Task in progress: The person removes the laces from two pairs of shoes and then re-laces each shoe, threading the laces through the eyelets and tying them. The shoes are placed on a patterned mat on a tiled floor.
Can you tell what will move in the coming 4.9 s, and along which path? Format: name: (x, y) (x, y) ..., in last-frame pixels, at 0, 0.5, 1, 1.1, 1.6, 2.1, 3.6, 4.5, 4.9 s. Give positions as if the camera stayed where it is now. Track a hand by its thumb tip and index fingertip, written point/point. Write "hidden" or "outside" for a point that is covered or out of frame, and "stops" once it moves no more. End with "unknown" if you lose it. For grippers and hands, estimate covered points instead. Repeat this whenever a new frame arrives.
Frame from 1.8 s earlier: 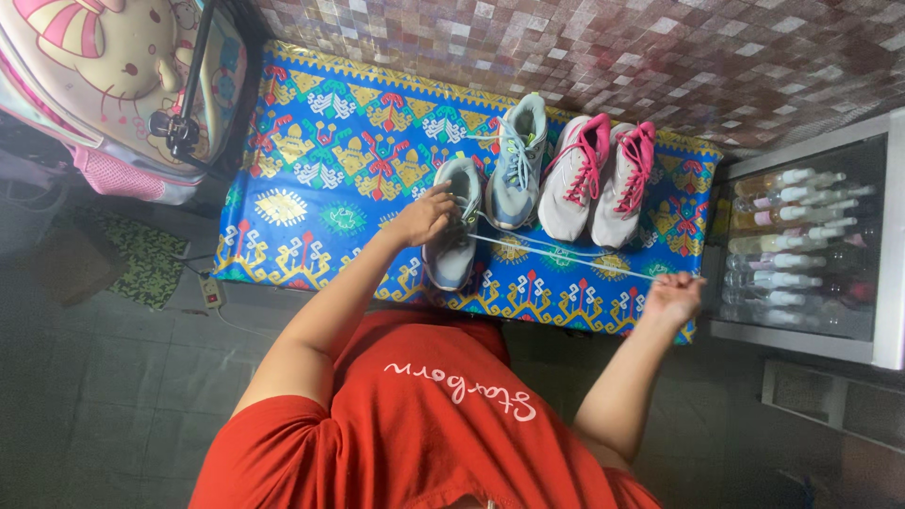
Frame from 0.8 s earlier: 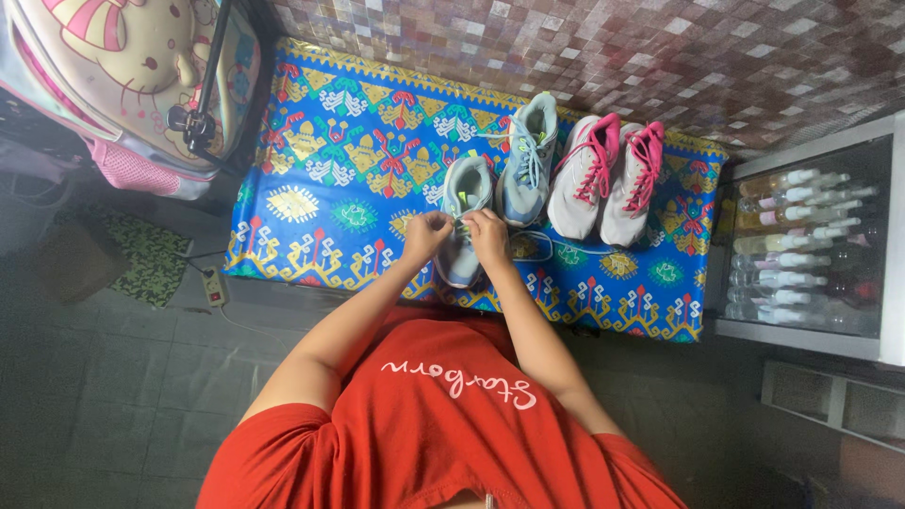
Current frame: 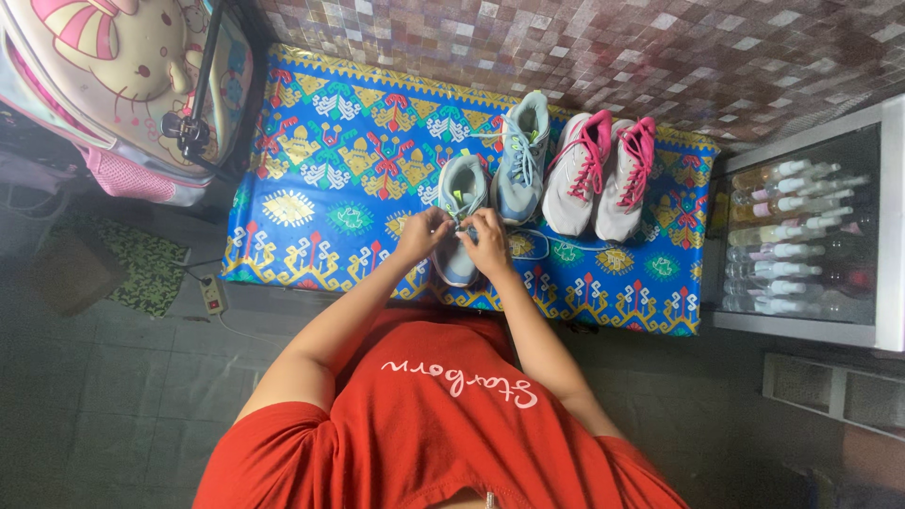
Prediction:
light blue shoelace: (460, 223) (455, 222) (461, 222) (462, 222) (452, 219) (424, 209) (460, 219) (474, 219) (485, 222)
left hand: (450, 222)/(445, 221) (426, 213)/(427, 216) (442, 212)/(447, 212) (442, 211)/(446, 213) (313, 167)/(321, 168) (16, 180)/(36, 188) (456, 211)/(458, 206) (452, 202)/(455, 196) (440, 203)/(446, 201)
right hand: (462, 233)/(466, 224) (477, 225)/(471, 220) (481, 226)/(486, 224) (481, 228)/(487, 223) (455, 251)/(469, 200) (476, 220)/(473, 190) (466, 221)/(473, 216) (525, 227)/(525, 224) (724, 290)/(719, 288)

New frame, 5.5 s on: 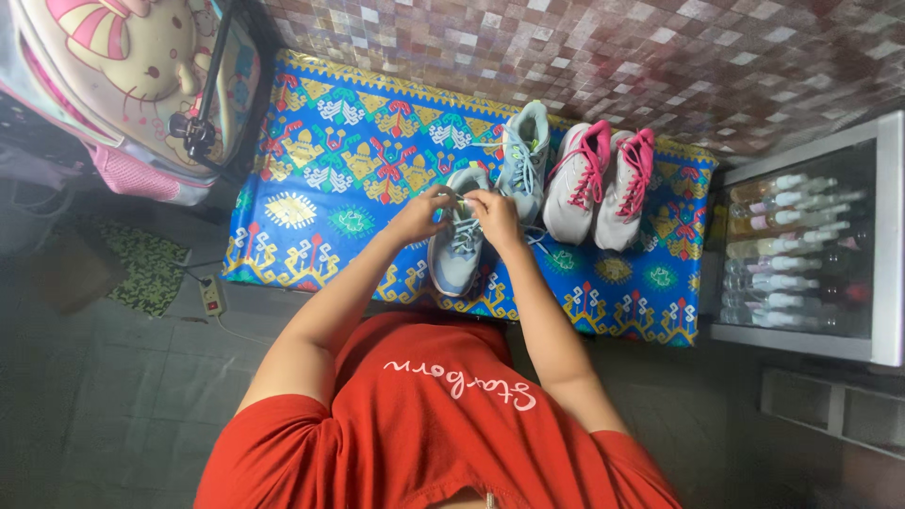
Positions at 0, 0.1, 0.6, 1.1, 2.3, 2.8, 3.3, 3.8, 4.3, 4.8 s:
left hand: (445, 223)/(456, 209) (446, 222)/(455, 209) (445, 220)/(452, 206) (447, 220)/(445, 213) (135, 185)/(150, 187) (363, 171)/(366, 170) (480, 197)/(485, 197) (472, 198)/(471, 204) (466, 200)/(470, 209) (468, 212)/(469, 210)
right hand: (473, 201)/(470, 196) (463, 203)/(460, 196) (464, 213)/(462, 207) (456, 213)/(459, 214) (482, 206)/(472, 199) (490, 212)/(490, 224) (482, 209)/(477, 200) (479, 205)/(477, 198) (473, 211)/(471, 203) (491, 194)/(487, 200)

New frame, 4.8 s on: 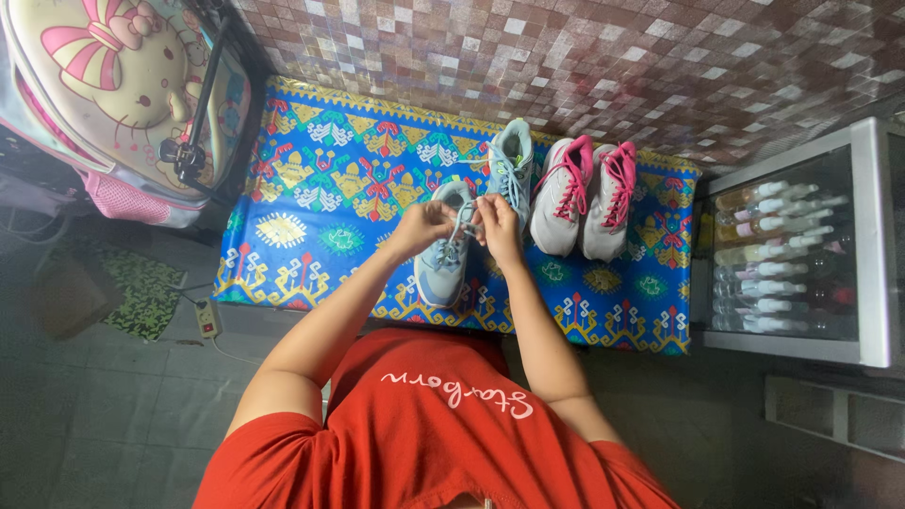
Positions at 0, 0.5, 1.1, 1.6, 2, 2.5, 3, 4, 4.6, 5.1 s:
left hand: (457, 220)/(457, 219) (452, 223)/(455, 207) (457, 216)/(453, 212) (459, 221)/(454, 218) (448, 213)/(446, 212) (384, 242)/(381, 224) (420, 231)/(416, 232) (452, 216)/(452, 217) (445, 220)/(451, 219) (417, 218)/(413, 219)
right hand: (478, 202)/(475, 209) (464, 224)/(456, 223) (475, 220)/(476, 200) (475, 219)/(472, 204) (495, 215)/(492, 208) (576, 248)/(608, 244) (473, 244)/(473, 248) (463, 220)/(459, 212) (448, 232)/(457, 223) (468, 253)/(477, 263)

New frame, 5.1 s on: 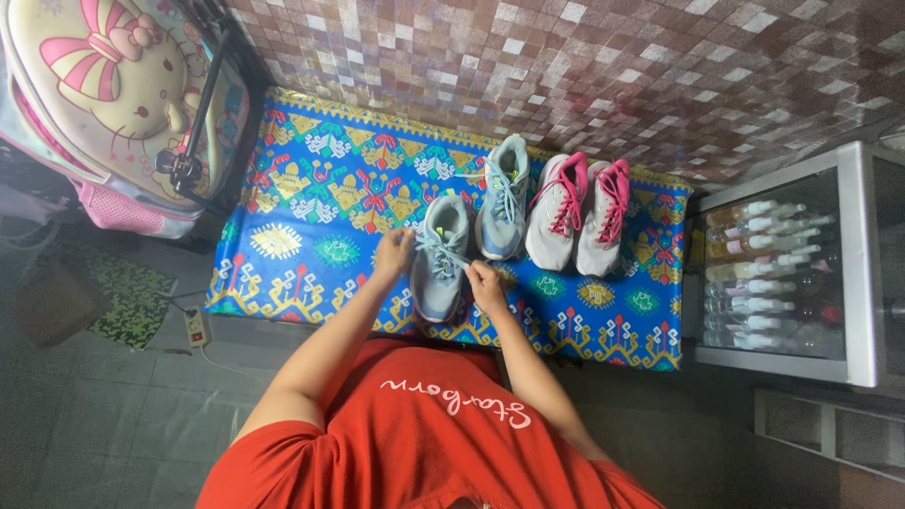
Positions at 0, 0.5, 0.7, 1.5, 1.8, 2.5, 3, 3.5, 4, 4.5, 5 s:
light blue sneaker: (440, 259) (438, 236) (427, 225) (418, 233) (417, 235) (427, 231) hidden hidden hidden hidden hidden
light blue sneaker: (502, 198) (496, 192) (484, 216) (493, 258) stops
white and pink sneaker: (556, 212) (556, 212) (556, 212) (550, 205) (541, 220) (520, 253) (531, 278) stops
white and pink sneaker: (602, 218) (602, 218) (602, 218) (599, 204) (583, 215) (577, 253) hidden hidden hidden hidden hidden
light blue shoelace: (441, 250) (426, 226) (426, 226) (426, 226) (426, 226) (426, 226) hidden hidden hidden hidden hidden
left hand: (415, 229)/(411, 229) (446, 260)/(416, 219) (434, 254)/(406, 211) (423, 261)/(395, 217) (422, 261)/(396, 219) (424, 232)/(394, 195) (361, 160)/(439, 114) (401, 163)/(483, 122) (396, 167)/(483, 128) (395, 169)/(485, 129) unknown
right hand: (465, 264)/(474, 274) (482, 189)/(506, 161) (479, 217)/(497, 191) (555, 202)/(577, 174) (539, 210)/(555, 189) (519, 226)/(555, 194) (686, 210)/(601, 148) (716, 233)/(625, 162) (709, 232)/(618, 161) stops

